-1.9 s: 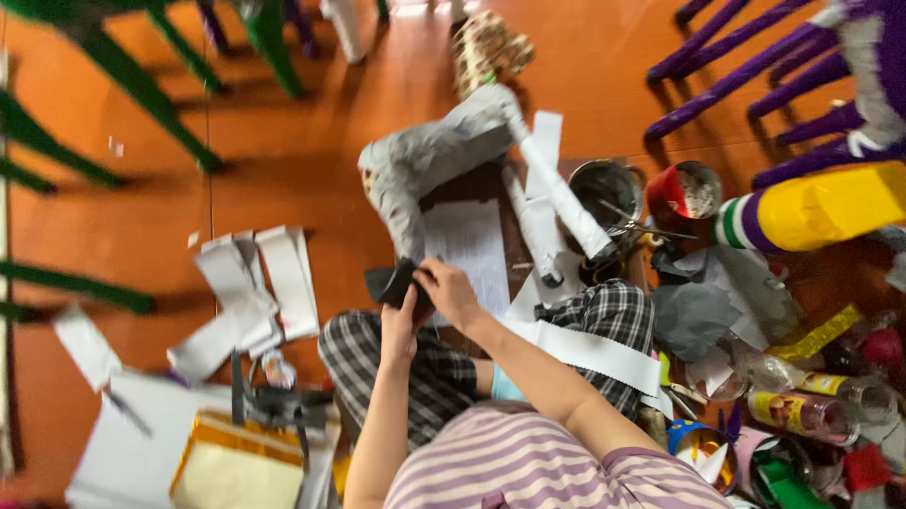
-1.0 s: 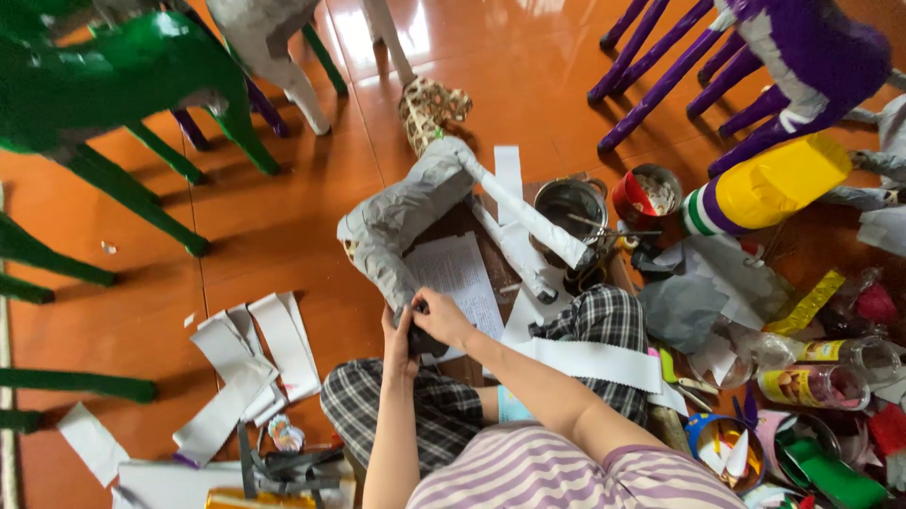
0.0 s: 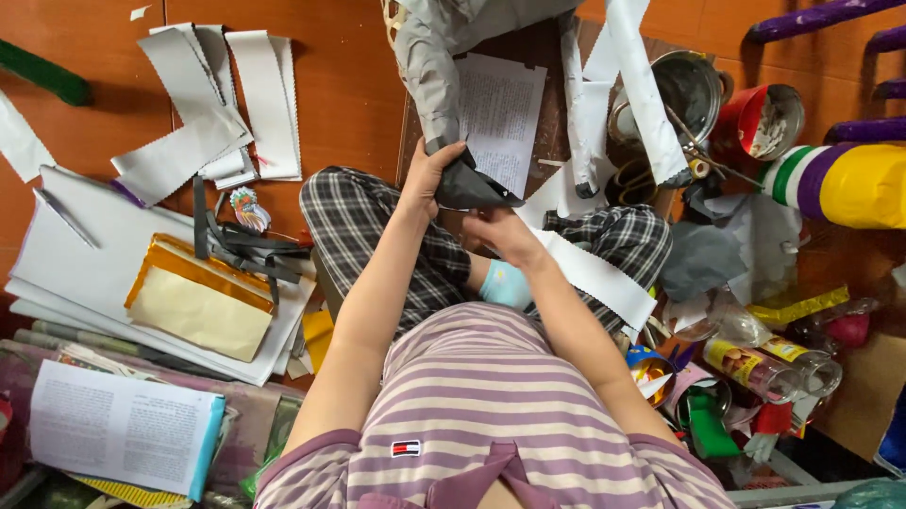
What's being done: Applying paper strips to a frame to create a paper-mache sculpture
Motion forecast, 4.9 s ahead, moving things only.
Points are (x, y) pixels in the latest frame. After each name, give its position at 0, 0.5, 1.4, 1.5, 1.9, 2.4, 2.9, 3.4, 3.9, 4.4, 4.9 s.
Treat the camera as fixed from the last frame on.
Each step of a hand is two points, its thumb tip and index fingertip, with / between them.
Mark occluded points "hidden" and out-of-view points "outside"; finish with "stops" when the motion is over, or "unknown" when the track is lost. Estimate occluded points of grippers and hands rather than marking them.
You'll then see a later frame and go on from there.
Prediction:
paper-mache animal frame: (474, 28) (473, 31) outside outside outside outside outside outside outside (480, 1) (479, 16)
black paper piece: (471, 187) (452, 174) (435, 181) (426, 180) (419, 176) (408, 182) (402, 187) (405, 190) (410, 188) (436, 195) (441, 207)
long white paper strip: (595, 280) (595, 280) (595, 280) (595, 280) (601, 286) (640, 213) (718, 102) (664, 166) (678, 181) (786, 168) (427, 164)
left hand: (466, 142)/(435, 131) (468, 141)/(445, 134) (465, 151)/(448, 134) (457, 151)/(443, 135) (459, 152)/(447, 149) (448, 154)/(432, 146) (441, 155)/(427, 149) (446, 155)/(433, 150) (447, 148)/(434, 147) (452, 153)/(427, 131) (366, 162)/(386, 155)
right hand: (459, 224)/(459, 213) (450, 181)/(462, 155) (477, 170)/(479, 138) (505, 197)/(511, 185) (529, 227)/(534, 224) (646, 178)/(646, 173) (723, 98)/(718, 102) (647, 160)/(646, 178) (646, 110)/(648, 88) (809, 197)/(852, 184) (433, 191)/(414, 172)

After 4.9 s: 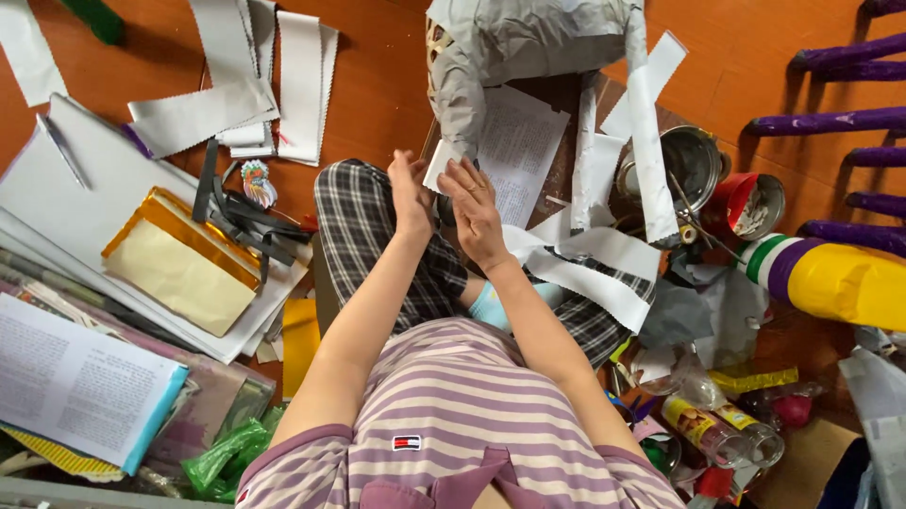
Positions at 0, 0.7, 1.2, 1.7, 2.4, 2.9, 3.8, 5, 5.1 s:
paper-mache animal frame: (524, 40) (524, 40) (524, 40) (524, 40) (521, 58) (513, 63) (513, 54) (525, 40) (522, 36)
long white paper strip: (453, 170) (460, 186) (488, 185) (503, 187) (541, 201) (527, 177) (466, 168) (586, 137) (575, 148)
left hand: (394, 155)/(411, 153) (428, 179)/(431, 188) (436, 181)/(437, 193) (480, 189)/(464, 174) (464, 162)/(493, 193) (453, 187)/(432, 157) (442, 197)/(450, 203) (547, 186)/(560, 140) (486, 163)/(469, 123)
right hand: (453, 196)/(439, 174) (486, 198)/(455, 217) (490, 193)/(492, 217) (495, 183)/(492, 201) (465, 178)/(501, 157) (454, 174)/(461, 160) (472, 146)/(469, 159) (477, 164)/(495, 165) (496, 157)/(497, 178)

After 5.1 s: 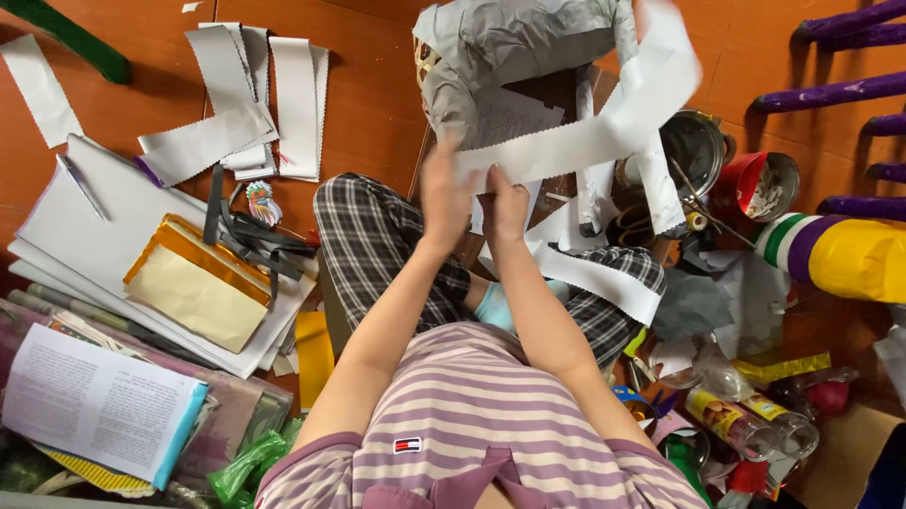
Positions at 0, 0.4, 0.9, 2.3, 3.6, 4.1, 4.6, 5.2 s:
long white paper strip: (566, 147) (548, 161) (504, 146) (522, 165) (493, 86) (473, 125) (464, 148) (473, 139)
left hand: (479, 169)/(458, 132) (486, 192)/(443, 161) (482, 182)/(440, 146) (485, 178)/(437, 141) (503, 107)/(477, 30) (460, 117)/(475, 133) (469, 145)/(468, 154) (483, 133)/(478, 142)
right hand: (491, 162)/(495, 182) (503, 187)/(499, 214) (448, 151)/(443, 151) (577, 189)/(574, 196) (488, 107)/(477, 130) (482, 171)/(494, 172) (451, 200)/(476, 182) (505, 115)/(510, 120)

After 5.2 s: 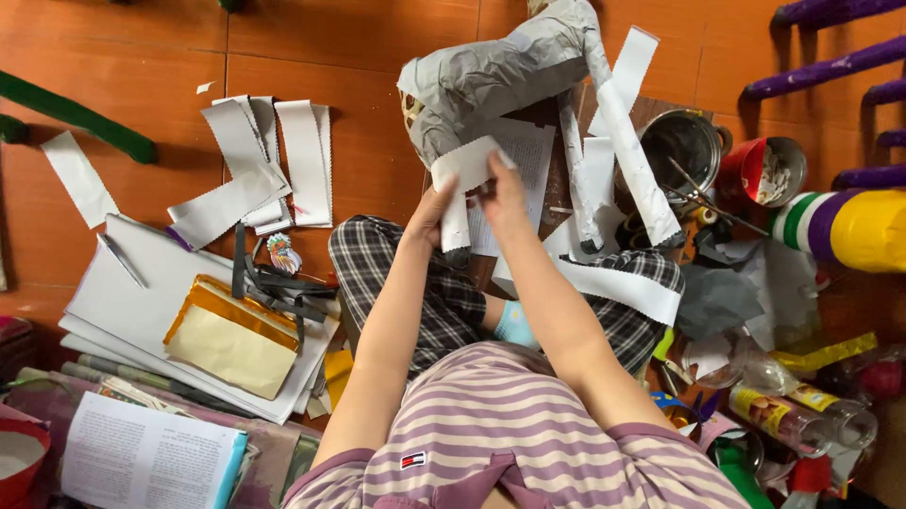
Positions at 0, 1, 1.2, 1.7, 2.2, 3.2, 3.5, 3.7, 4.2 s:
paper-mache animal frame: (495, 78) (496, 75) (496, 73) (484, 81) (501, 80) (493, 76) (493, 76) (490, 85) (510, 59)
black paper piece: (457, 256) (457, 256) (457, 256) (457, 256) (457, 256) (457, 256) (457, 256) (457, 256) (483, 240)
long white paper strip: (462, 170) (448, 190) (446, 188) (438, 207) (460, 195) (449, 195) (452, 198) (456, 203) (482, 179)
left hand: (469, 163)/(468, 172) (468, 193)/(468, 197) (468, 174)/(470, 193) (389, 125)/(381, 118) (407, 118)/(405, 110) (400, 124)/(389, 87) (406, 116)/(401, 76) (409, 105)/(415, 76) (463, 182)/(434, 159)
right hand: (488, 144)/(495, 147) (429, 139)/(462, 146) (439, 136)/(441, 157) (417, 159)/(434, 174) (439, 181)/(453, 194) (447, 183)/(457, 202) (450, 188)/(439, 210) (452, 187)/(440, 209) (469, 185)/(470, 173)

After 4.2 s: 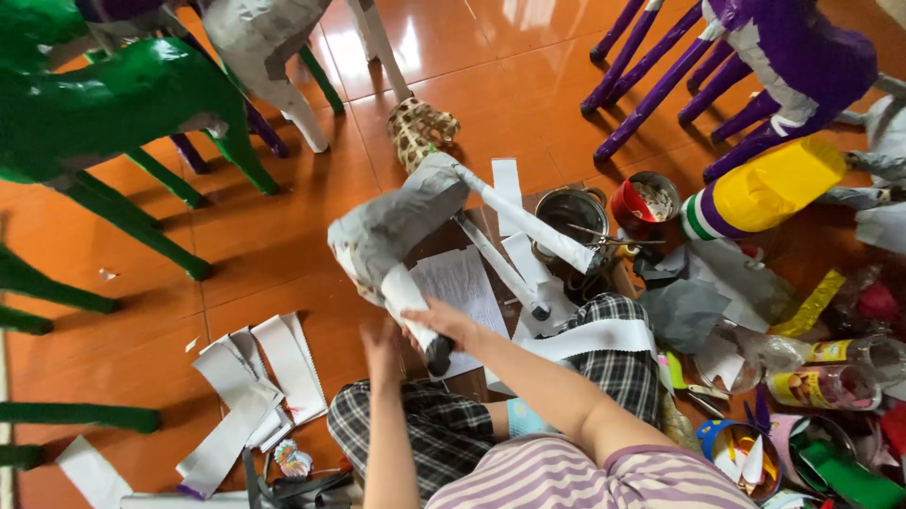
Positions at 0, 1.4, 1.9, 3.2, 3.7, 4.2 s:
paper-mache animal frame: (401, 219) (250, 306) (269, 303) (240, 322) stops
long white paper strip: (409, 304) (280, 423) (286, 417) (277, 425) stops
long white paper strip: (587, 338) (587, 338) (587, 338) (567, 361) (554, 372) (583, 365)
left hand: (406, 314)/(380, 308) (321, 423)/(282, 417) (334, 421)/(265, 415) (556, 336)/(553, 335) (545, 357)/(540, 351) (515, 353)/(515, 364)
right hand: (404, 313)/(406, 305) (370, 384)/(365, 340) (383, 382)/(376, 343) (579, 331)/(580, 339) (543, 343)/(543, 347) (507, 338)/(516, 355)

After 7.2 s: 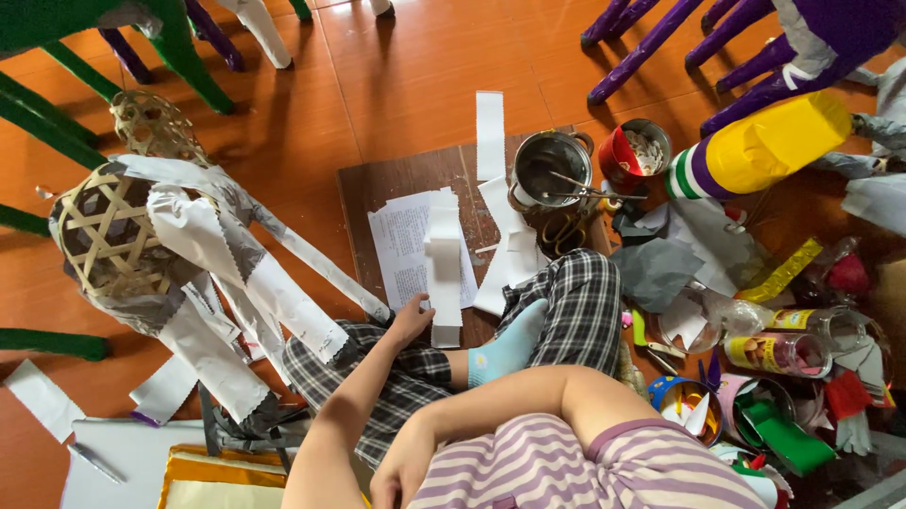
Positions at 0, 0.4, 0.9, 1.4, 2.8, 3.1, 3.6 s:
long white paper strip: (444, 269) (443, 274) (445, 271) (427, 259) (425, 258) (429, 257) (435, 267)
thin glue applicator stick: (573, 181) (573, 181) (573, 181) (553, 182) (449, 313) (476, 314) hidden
left hand: (434, 309)/(428, 297) (432, 312)/(424, 300) (441, 315)/(426, 308) (420, 307)/(420, 305) (444, 310)/(435, 311) (439, 297)/(446, 297) (448, 316)/(450, 314)
right hand: outside (529, 467)/(502, 470) (514, 223)/(510, 210) (582, 206)/(580, 204) (483, 335)/(467, 319) (512, 349)/(496, 335) (517, 326)/(505, 306)

